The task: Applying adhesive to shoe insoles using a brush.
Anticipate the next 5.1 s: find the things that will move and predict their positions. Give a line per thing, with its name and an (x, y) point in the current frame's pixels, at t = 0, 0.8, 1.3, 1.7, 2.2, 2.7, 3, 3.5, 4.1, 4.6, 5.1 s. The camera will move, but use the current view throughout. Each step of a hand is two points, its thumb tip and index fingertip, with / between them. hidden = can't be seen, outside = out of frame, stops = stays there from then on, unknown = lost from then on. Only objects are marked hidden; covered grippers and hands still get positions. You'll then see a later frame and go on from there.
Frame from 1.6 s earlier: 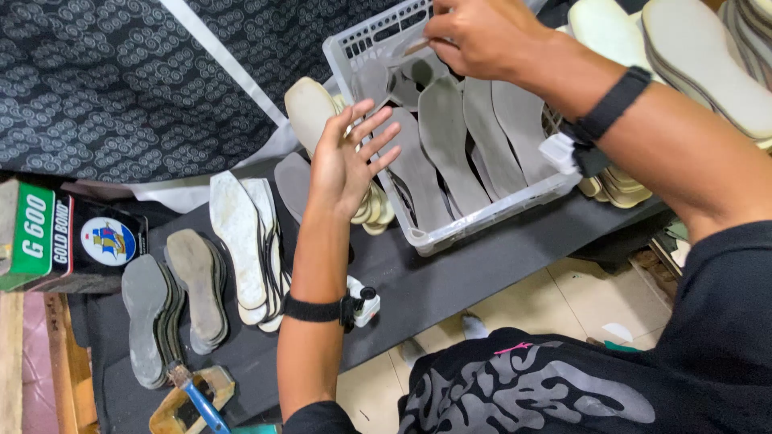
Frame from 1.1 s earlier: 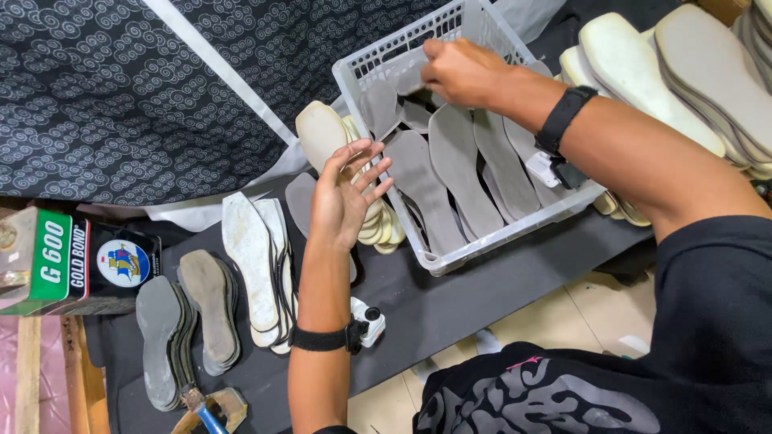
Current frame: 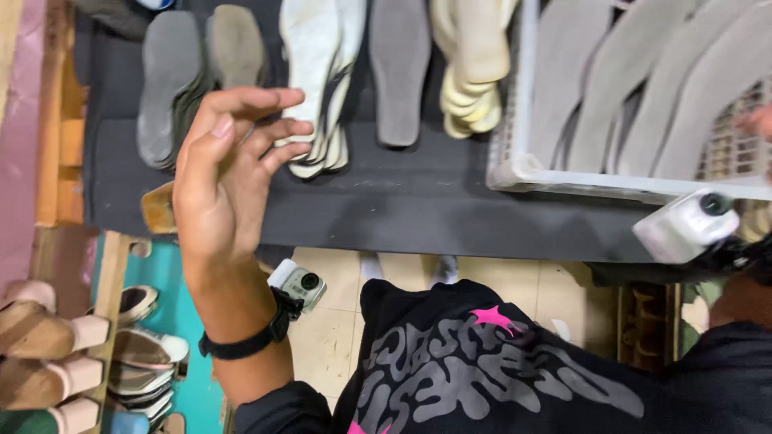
gray foam insole: (399, 63) (445, 77) (454, 68) (403, 74) (172, 199) (189, 223) (198, 223) (207, 224) (208, 227) (211, 227) (216, 228)
blue-handled glue brush: (233, 212) (233, 212) (233, 212) (233, 212) (233, 212) (243, 177) (241, 171) (239, 189) (246, 189) (248, 183) (236, 186)
left hand: (225, 123)/(265, 98) (92, 231)/(123, 215) (120, 234)/(147, 220) (154, 212)/(181, 199) (128, 204)/(169, 175) (123, 227)/(175, 200) (137, 227)/(181, 204) (150, 226)/(189, 205) (151, 229)/(190, 209) (154, 227)/(194, 207) (157, 229)/(200, 207)
right hand: (727, 182)/(721, 152) (428, 114)/(445, 105) (432, 124)/(462, 109) (379, 147)/(406, 128) (213, 280)/(210, 240) (277, 210)/(234, 204) (272, 197)/(236, 189) (238, 200)/(241, 189) (246, 198)/(243, 189) (251, 191)/(250, 183) (237, 193)/(236, 185)

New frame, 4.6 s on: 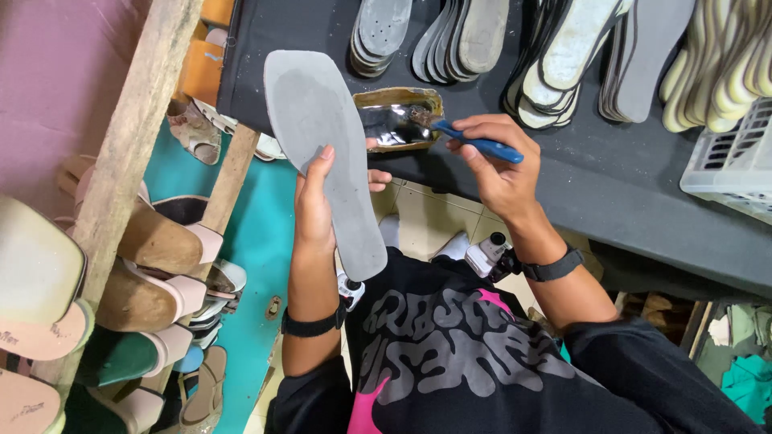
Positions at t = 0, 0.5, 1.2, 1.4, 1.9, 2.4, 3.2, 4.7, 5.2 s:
gray foam insole: (330, 157) (337, 160) (356, 161) (372, 167) (411, 164) (417, 151) (414, 136) (477, 107) (489, 116)
blue-handled glue brush: (464, 135) (470, 138) (493, 139) (536, 143) (539, 151) (522, 201) (505, 219) (601, 222) (581, 226)
left hand: (324, 148)/(358, 133) (325, 150)/(364, 136) (312, 143)/(384, 133) (318, 139)/(399, 135) (376, 131)/(439, 147) (392, 115)/(444, 135) (383, 97)/(438, 111) (443, 62)/(506, 78) (460, 67)/(520, 89)
right hand: (464, 146)/(468, 136) (469, 147)/(469, 137) (497, 150)/(494, 138) (544, 155)/(548, 137) (516, 164)/(535, 156) (502, 210)/(513, 202) (482, 233)/(492, 226) (563, 228)/(579, 217) (544, 231)/(562, 225)

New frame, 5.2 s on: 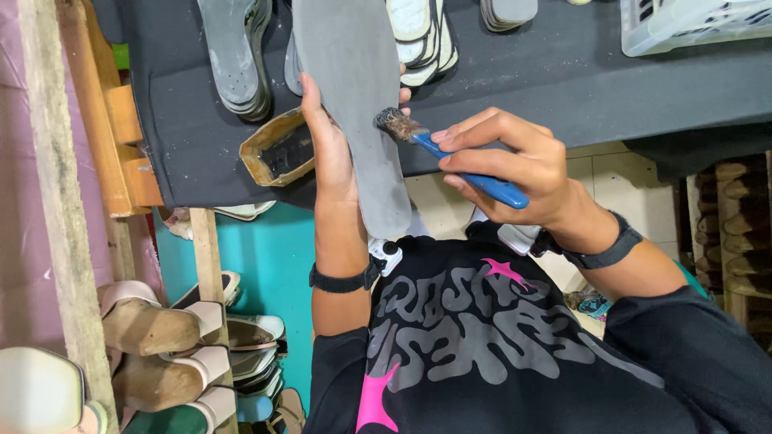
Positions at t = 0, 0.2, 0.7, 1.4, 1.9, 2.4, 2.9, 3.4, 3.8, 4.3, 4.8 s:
gray foam insole: (359, 96) (359, 95) (361, 100) (345, 100) (316, 91) (277, 88) (255, 87) (234, 93) (230, 109) (306, 104) (406, 111)
blue-handled glue brush: (449, 158) (442, 178) (483, 179) (484, 204) (469, 222) (458, 211) (437, 207) (421, 205) (417, 180) (472, 152) (572, 55)
left hand: (299, 78)/(375, 56) (298, 80)/(377, 59) (298, 84)/(376, 55) (276, 88)/(351, 40) (244, 87)/(308, 36) (207, 94)/(263, 39) (201, 110)/(226, 48) (188, 130)/(202, 63) (186, 144)/(193, 80) (253, 123)/(311, 65) (359, 121)/(425, 84)
right hand: (442, 174)/(445, 163) (436, 193)/(438, 182) (472, 205)/(474, 189) (473, 224)/(473, 212) (461, 240)/(463, 230) (450, 226)/(452, 215) (430, 219)/(431, 209) (414, 209)/(414, 202) (412, 189)/(415, 181) (465, 165)/(466, 151) (561, 66)/(577, 44)

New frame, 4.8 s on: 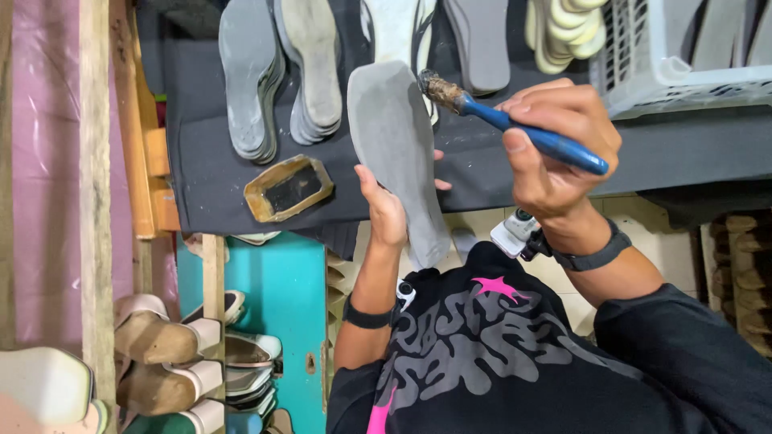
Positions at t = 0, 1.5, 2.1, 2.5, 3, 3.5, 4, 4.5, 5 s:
gray foam insole: (398, 157) (457, 166) (464, 163) (465, 162) (459, 155) (449, 154) (440, 159) (435, 160) (415, 154)
blue-handled glue brush: (511, 123) (625, 90) (636, 77) (638, 83) (604, 97) (567, 119) (542, 160) (524, 195) (489, 217)
left hand: (355, 165)/(416, 133) (418, 176)/(468, 144) (428, 167)/(480, 145) (429, 161)/(480, 139) (397, 168)/(473, 140) (373, 171)/(462, 138) (358, 175)/(454, 143) (348, 173)/(456, 131) (351, 146)/(439, 113)
right hand: (503, 132)/(516, 114) (612, 96)/(626, 80) (623, 80)/(632, 67) (634, 76)/(652, 59) (575, 118)/(595, 100) (540, 153)/(554, 130) (525, 186)/(532, 170) (517, 216)/(516, 206) (494, 233)/(491, 227)

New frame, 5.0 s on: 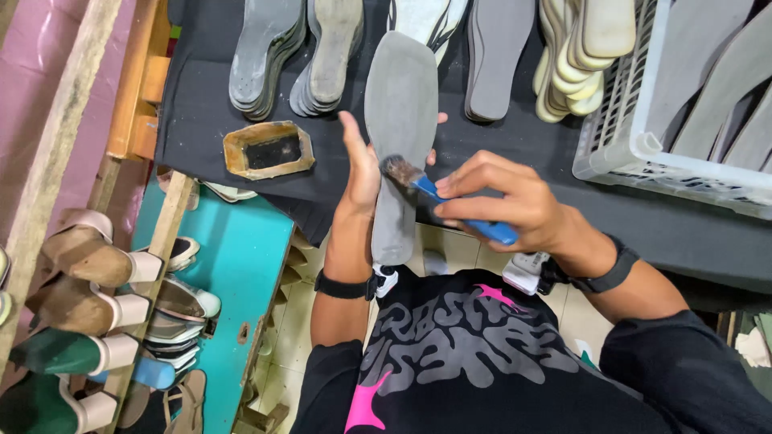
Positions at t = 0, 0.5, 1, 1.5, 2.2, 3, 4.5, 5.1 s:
gray foam insole: (399, 139) (380, 124) (354, 99) (349, 93) (348, 97) (339, 116) (341, 131) (345, 136)
blue-handled glue brush: (446, 200) (405, 214) (346, 198) (337, 196) (327, 225) (334, 179) (336, 117) (326, 172)
left hand: (343, 111)/(431, 110) (339, 95)/(413, 91) (308, 82)/(374, 69) (301, 64)/(374, 53) (298, 64)/(376, 54) (291, 81)/(369, 74) (295, 111)/(370, 105) (301, 117)/(367, 128)
right hand: (447, 218)/(445, 208) (414, 234)/(411, 221) (374, 208)/(370, 202) (364, 211)/(362, 202) (355, 246)/(350, 237) (365, 205)/(366, 190) (361, 135)/(373, 115) (353, 188)/(355, 174)

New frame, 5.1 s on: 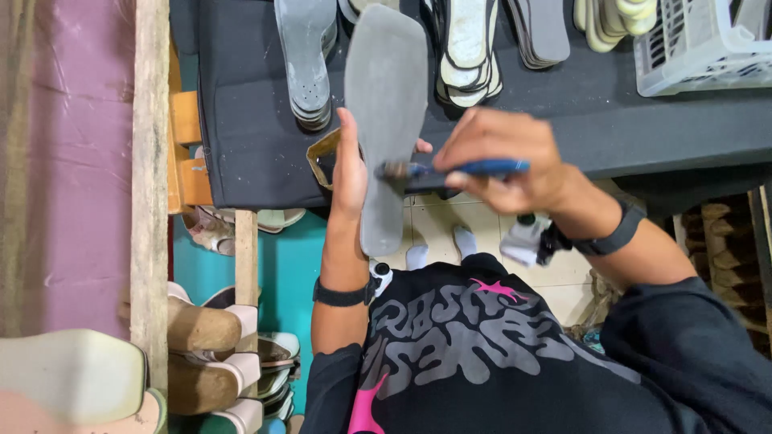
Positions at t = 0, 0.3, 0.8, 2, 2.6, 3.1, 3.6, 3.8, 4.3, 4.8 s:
gray foam insole: (386, 125) (403, 137) (402, 139) (384, 144) (289, 148) (307, 153) (385, 140) (448, 122) (680, 21) outside
blue-handled glue brush: (451, 170) (491, 59) (488, 98) (468, 183) (411, 138) (380, 156) (458, 159) (387, 134) stops
left hand: (337, 114)/(405, 112) (358, 121)/(423, 121) (359, 117)/(420, 122) (337, 123)/(400, 131) (241, 152)/(299, 133) (260, 152)/(317, 136) (339, 124)/(404, 125) (411, 94)/(475, 104) outside/(674, 2) outside
right hand: (446, 181)/(447, 165) (469, 71)/(481, 56) (466, 111)/(470, 97) (446, 197)/(444, 182) (402, 147)/(398, 134) (387, 193)/(367, 171) (435, 185)/(427, 153) (512, 156)/(511, 130) (676, 180)/(714, 135) outside

